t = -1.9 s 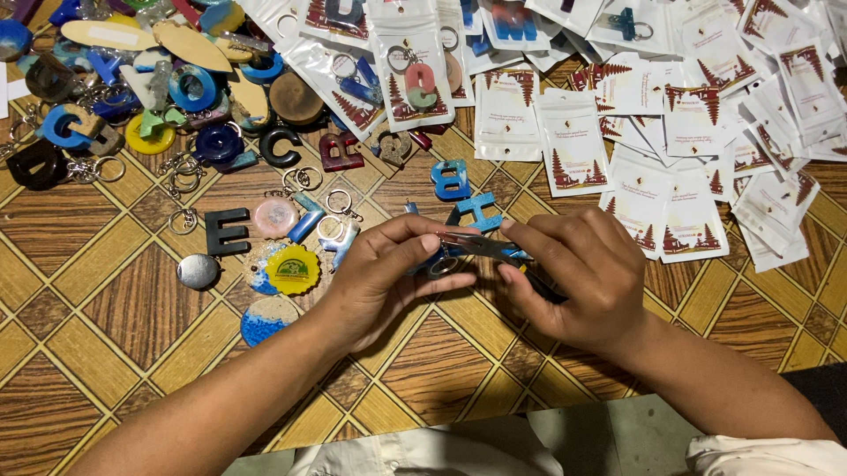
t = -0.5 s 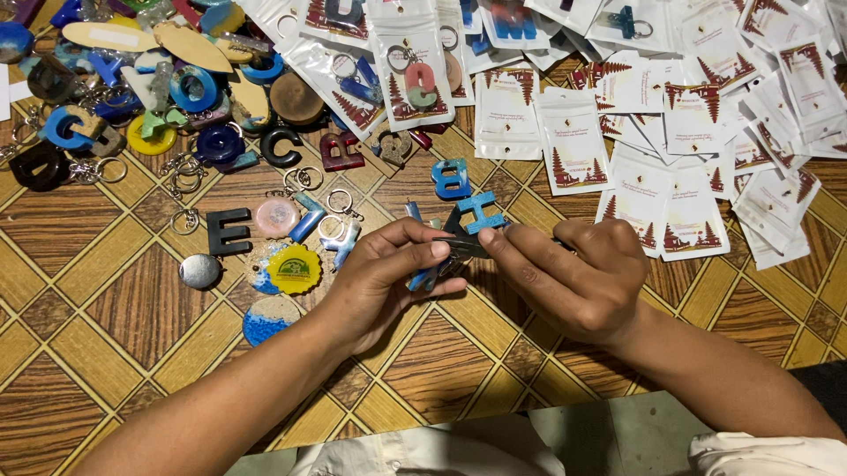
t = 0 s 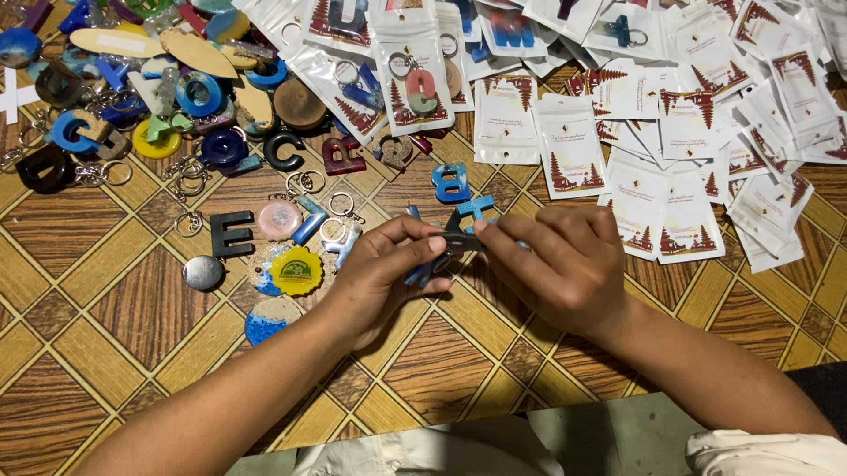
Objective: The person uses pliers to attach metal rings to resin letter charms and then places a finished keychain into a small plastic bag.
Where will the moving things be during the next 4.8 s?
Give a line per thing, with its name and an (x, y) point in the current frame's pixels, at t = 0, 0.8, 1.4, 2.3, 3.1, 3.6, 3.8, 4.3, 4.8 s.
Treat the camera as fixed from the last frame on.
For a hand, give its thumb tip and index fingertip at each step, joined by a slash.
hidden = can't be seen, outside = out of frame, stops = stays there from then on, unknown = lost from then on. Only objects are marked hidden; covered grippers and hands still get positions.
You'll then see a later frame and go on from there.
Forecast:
black-handled pliers: (472, 243) (517, 202) (534, 230) stops
blue letter K keychain: (422, 271) (407, 218) (455, 234) (522, 163) (505, 246) (474, 236) (473, 252) (474, 240) (475, 197)
small white plastic zip bag: (506, 119) (506, 119) (506, 119) (507, 121) (436, 237) (429, 244) (429, 245) (428, 236) (419, 227)
left hand: (439, 244)/(442, 238) (427, 228)/(421, 192) (439, 255)/(446, 208) (436, 274)/(443, 246) (409, 255)/(413, 238) (416, 267)/(419, 243) (435, 280)/(432, 222) (452, 279)/(437, 183) (448, 265)/(431, 180)
right hand: (490, 240)/(482, 229) (523, 220)/(532, 191) (461, 260)/(450, 210) (515, 167)/(516, 153) (467, 232)/(448, 216) (479, 232)/(460, 216) (458, 241)/(451, 233) (480, 214)/(459, 218) (481, 219)/(500, 184)

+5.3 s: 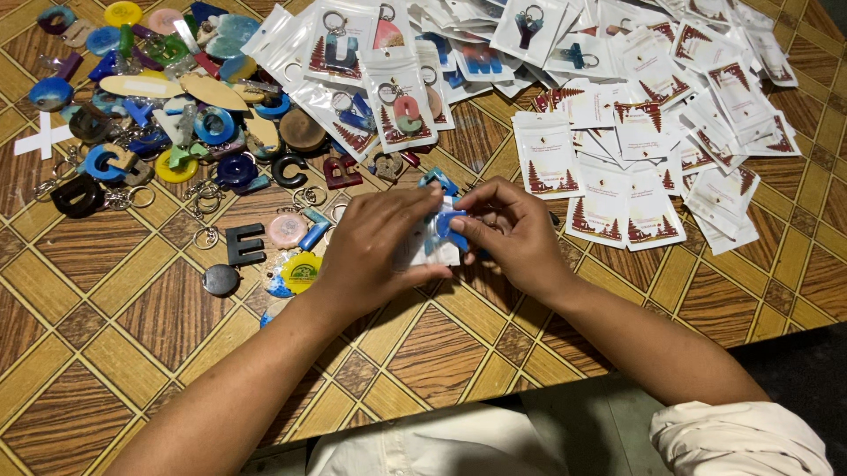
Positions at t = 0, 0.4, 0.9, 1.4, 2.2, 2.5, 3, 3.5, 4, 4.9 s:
blue letter K keychain: (450, 226) (443, 231) (442, 227) (446, 227) (420, 243) (406, 251) (403, 251) (400, 252) (398, 252) (433, 264)
small white plastic zip bag: (422, 241) (419, 242) (416, 239) (418, 240) (421, 245) (427, 254) (430, 260) (427, 255) (417, 236) (428, 245)
left hand: (453, 276)/(442, 193) (454, 284)/(441, 191) (446, 283)/(435, 187) (442, 284)/(436, 209) (448, 285)/(428, 226) (453, 296)/(437, 235) (450, 299)/(438, 245) (453, 293)/(436, 233) (448, 274)/(420, 200) (417, 220)/(419, 212)
right hand: (456, 221)/(461, 205) (459, 226)/(460, 210) (454, 219)/(459, 204) (453, 229)/(464, 215) (460, 237)/(434, 236) (457, 269)/(416, 253) (446, 291)/(406, 263) (446, 287)/(416, 256) (443, 271)/(416, 244) (438, 210)/(428, 213)

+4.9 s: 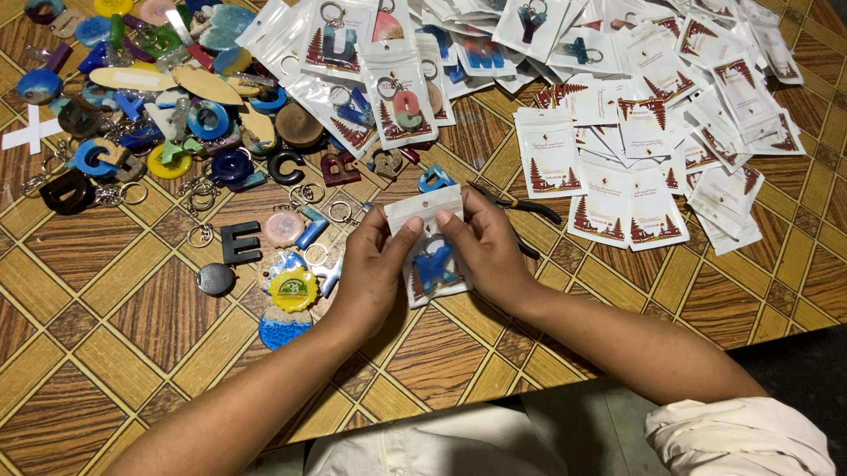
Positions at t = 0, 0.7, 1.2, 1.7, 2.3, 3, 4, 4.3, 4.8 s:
blue letter K keychain: (434, 266) (435, 276) (427, 279) (409, 190) (305, 51) (336, 51) stops
small white plastic zip bag: (429, 246) (431, 254) (427, 257) (406, 171) (299, 39) (332, 40) stops
round brown resin charm: (298, 126) (298, 126) (298, 126) (298, 126) (298, 126) (299, 157) (280, 186) stops
left hand: (418, 220)/(420, 212) (415, 218)/(428, 218) (388, 221)/(419, 218) (324, 202)/(295, 170) (434, 289)/(436, 239) (449, 296)/(445, 262) (447, 295)/(440, 268) (443, 293)/(446, 249) (422, 260)/(427, 247)
right hand: (439, 210)/(429, 213) (457, 216)/(425, 214) (459, 217)/(427, 216) (423, 196)/(436, 141) (316, 59)/(315, 31) (308, 182)/(295, 153) (327, 194)/(298, 171) (348, 173)/(323, 147) (418, 176)/(405, 147)

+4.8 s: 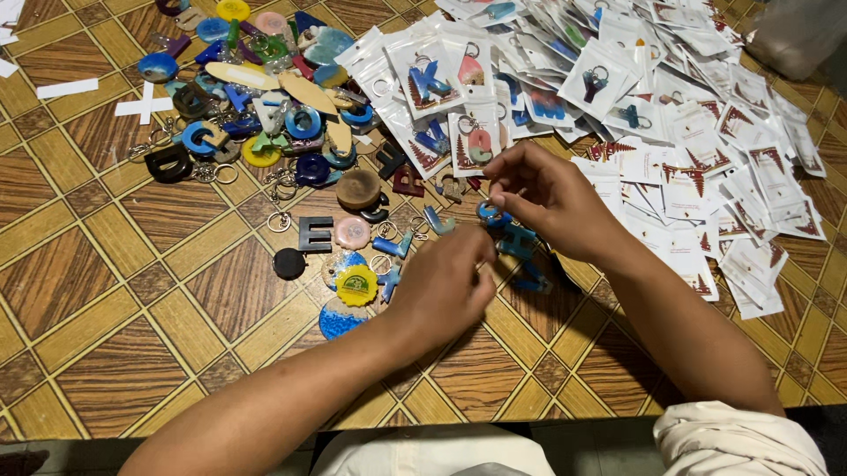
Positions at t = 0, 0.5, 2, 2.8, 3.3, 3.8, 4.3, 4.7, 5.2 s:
black-handled pliers: (559, 268) hidden (558, 235) (537, 250) (533, 251) (528, 247) (526, 253) (537, 252) (540, 257)
metal key ring with chain: hidden (484, 233) (471, 216) (469, 218) (468, 219) (461, 218) (474, 231) (477, 231) (481, 235)
left hand: (485, 274)/(491, 263) (495, 240)/(497, 259) (473, 211)/(507, 196) (473, 214)/(504, 195) (474, 215)/(505, 196) (474, 223)/(491, 219) (491, 236)/(491, 227) (483, 224)/(483, 220) (484, 229)/(484, 224)
right hand: (497, 198)/(490, 171) (525, 224)/(523, 189) (549, 253)/(561, 233) (532, 267)/(522, 238) (530, 262)/(519, 241) (545, 250)/(515, 261) (549, 268)/(518, 270) (545, 275)/(531, 247) (539, 276)/(529, 246)

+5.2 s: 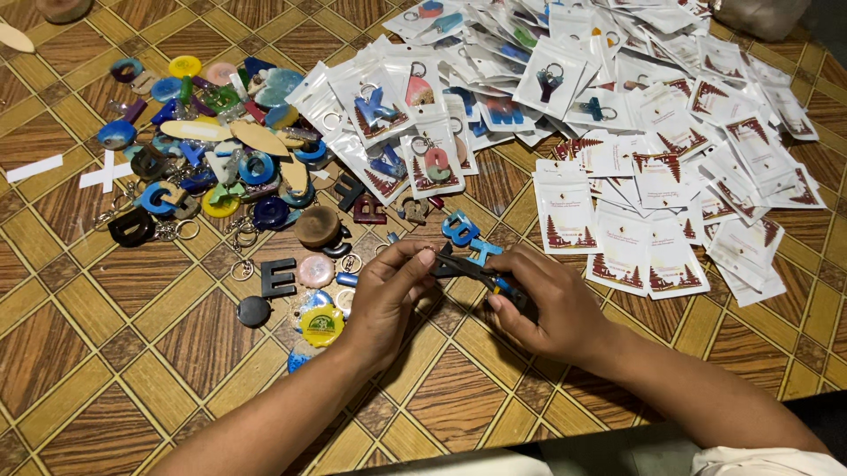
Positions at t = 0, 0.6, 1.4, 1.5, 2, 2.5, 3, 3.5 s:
left hand: (431, 256)/(435, 248) (433, 264)/(431, 259) (437, 260)/(439, 257) (437, 258)/(438, 256) (441, 265)/(441, 260) (438, 261)/(439, 258) (436, 262)/(438, 258) (437, 269)/(434, 273)
right hand: (494, 297)/(483, 265) (496, 288)/(482, 265) (493, 287)/(484, 243) (492, 293)/(490, 260) stops

